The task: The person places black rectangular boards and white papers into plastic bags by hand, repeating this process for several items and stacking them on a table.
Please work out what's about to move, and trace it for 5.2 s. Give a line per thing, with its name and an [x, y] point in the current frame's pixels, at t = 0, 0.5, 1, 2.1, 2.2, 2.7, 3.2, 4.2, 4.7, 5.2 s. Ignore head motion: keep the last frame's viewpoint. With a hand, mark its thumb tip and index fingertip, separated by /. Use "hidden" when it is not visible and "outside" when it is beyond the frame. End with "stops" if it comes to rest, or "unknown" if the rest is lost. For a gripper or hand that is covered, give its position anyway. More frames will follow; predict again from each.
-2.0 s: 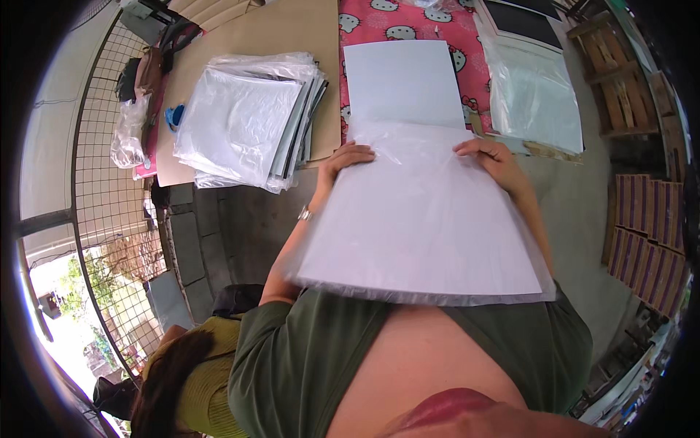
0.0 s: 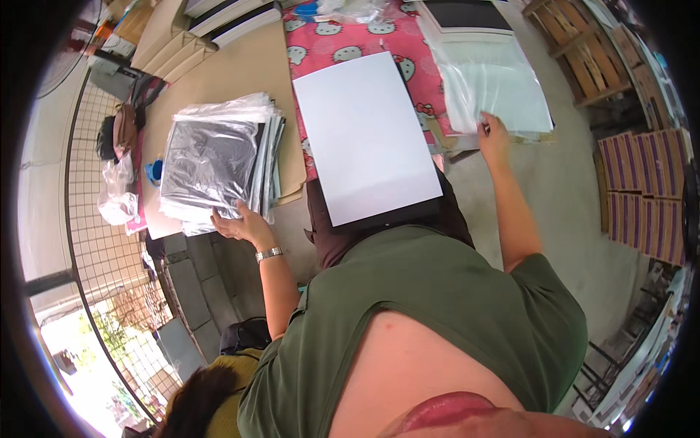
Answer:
clear plastic bag: [492, 85] [487, 81] [453, 116] [342, 198] [343, 203] [304, 230] [347, 206] [272, 186] [290, 184] [380, 140]
left hand: [241, 201]/[216, 208] [320, 173]/[318, 162] [385, 179]/[377, 151] [309, 169]/[303, 170] [315, 172]/[305, 172] [265, 186]/[290, 182] [300, 213]/[308, 207] [242, 188]/[236, 182] [239, 199]/[247, 188] [292, 180]/[301, 167]
right hand: [477, 126]/[481, 117] [469, 107]/[472, 104] [396, 159]/[396, 158] [346, 144]/[351, 146] [349, 138]/[355, 141] [344, 219]/[343, 219] [382, 100]/[368, 96] [251, 127]/[243, 107] [374, 108]/[353, 109] [398, 57]/[391, 57]

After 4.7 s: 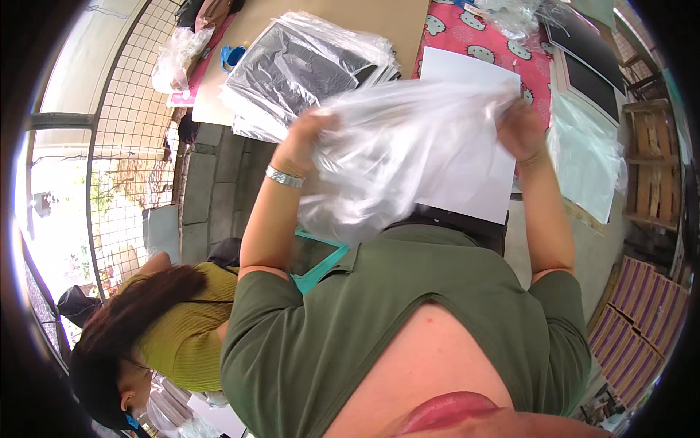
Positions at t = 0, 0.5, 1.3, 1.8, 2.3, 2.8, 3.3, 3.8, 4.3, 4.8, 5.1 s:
white paper sheet: [465, 134] [465, 134] [461, 136] [510, 106] [487, 92] [459, 139] [407, 89] [298, 79] [317, 72] stops
clear plastic bag: [410, 137] [503, 151] [475, 74] [498, 80] [492, 88] [462, 137] [407, 87] [299, 77] [317, 71] stops
clear plastic bag: [345, 203] [361, 208] [400, 137] [359, 88] [376, 191] [385, 211] [359, 215] [327, 189] [367, 162] [457, 172] [456, 165]
left hand: [337, 120]/[349, 115] [404, 134]/[411, 127] [430, 46]/[427, 49] outside [402, 127]/[405, 127] [404, 167]/[404, 164] [344, 172]/[346, 163] [311, 139]/[311, 147] [358, 134]/[359, 103] [400, 128]/[403, 97] [407, 133]/[410, 102]
right hand: [515, 122]/[494, 110] [545, 94]/[538, 89] [523, 83]/[528, 85] [629, 64]/[614, 56] [532, 165]/[525, 154] [503, 177]/[509, 167] [457, 170]/[466, 142] [361, 63]/[374, 56] [389, 133]/[378, 104] [456, 124]/[449, 107] [443, 119]/[443, 113]

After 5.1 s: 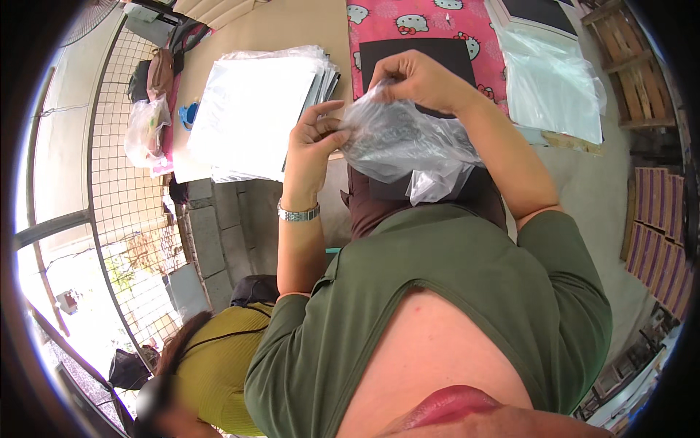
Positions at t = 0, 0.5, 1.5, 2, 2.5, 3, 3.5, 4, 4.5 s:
clear plastic bag: [407, 145] [417, 134] [425, 139] [413, 91] [408, 57] [399, 31] [431, 96] [424, 201] [438, 262]
black rectangular board: [421, 113] [421, 113] [421, 113] [421, 113] [421, 113] [426, 124] [462, 124] [425, 201] [438, 261]
left hand: [347, 134]/[341, 104] [362, 126]/[356, 107] [340, 159]/[362, 136] [329, 90]/[345, 82] [356, 48]/[355, 48] [334, 16]/[339, 25] [253, 75]/[261, 71] [361, 156]/[362, 162] [369, 197]/[372, 179]
right hand: [373, 108]/[373, 101] [372, 72]/[375, 75] [477, 84]/[468, 86] [484, 65]/[464, 50] [461, 48]/[461, 40] [476, 33]/[481, 30] [592, 70]/[556, 39] [499, 154]/[495, 149] [494, 184]/[479, 177]

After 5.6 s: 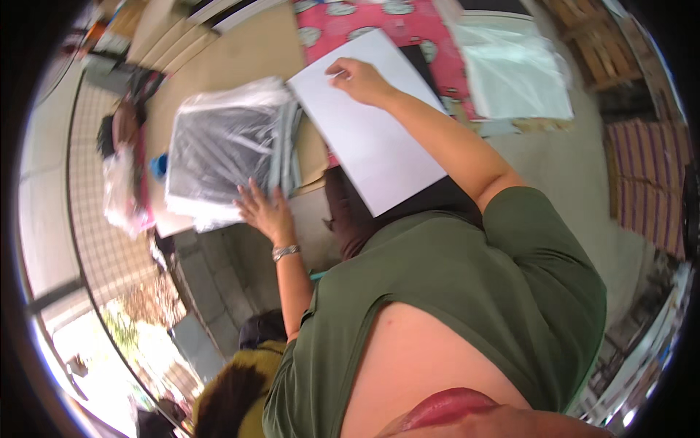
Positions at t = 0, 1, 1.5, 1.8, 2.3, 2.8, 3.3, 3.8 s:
clear plastic bag: [512, 71] [512, 71] [512, 71] [491, 67] [374, 191] [331, 201] [353, 166] [331, 157]
left hand: [274, 191]/[251, 182] [294, 186]/[292, 179] [304, 185]/[304, 179] [337, 176]/[335, 169] [358, 188]/[358, 182] [327, 178]/[326, 162] [312, 147]/[313, 144] [246, 162]/[264, 143]
right hand: [336, 78]/[336, 71] [551, 45]/[567, 45] [528, 34]/[538, 39] [492, 66]/[500, 59] [394, 156]/[380, 139] [329, 152]/[337, 151] [357, 108]/[357, 119] [402, 119]/[390, 113]

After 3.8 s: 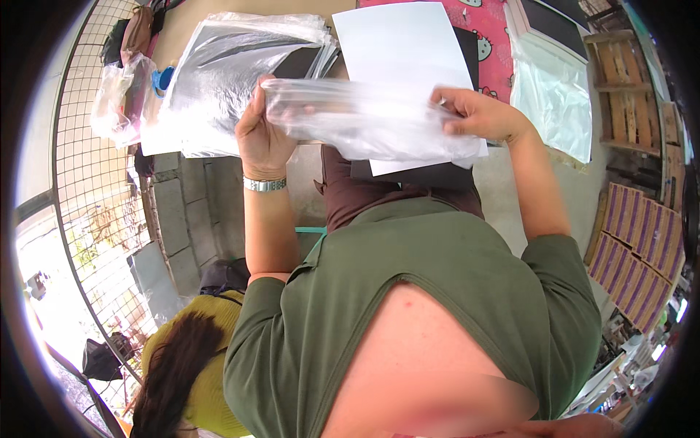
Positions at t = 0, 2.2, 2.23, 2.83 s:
white paper sheet: [407, 79] [478, 87] [471, 82] [455, 57]
clear plastic bag: [372, 118] [462, 23] [456, 15] outside
left hand: [269, 96]/[295, 81] outside outside outside
right hand: [448, 104]/[436, 93] [628, 96]/[620, 57] [624, 95]/[618, 58] [570, 41]/[582, 29]

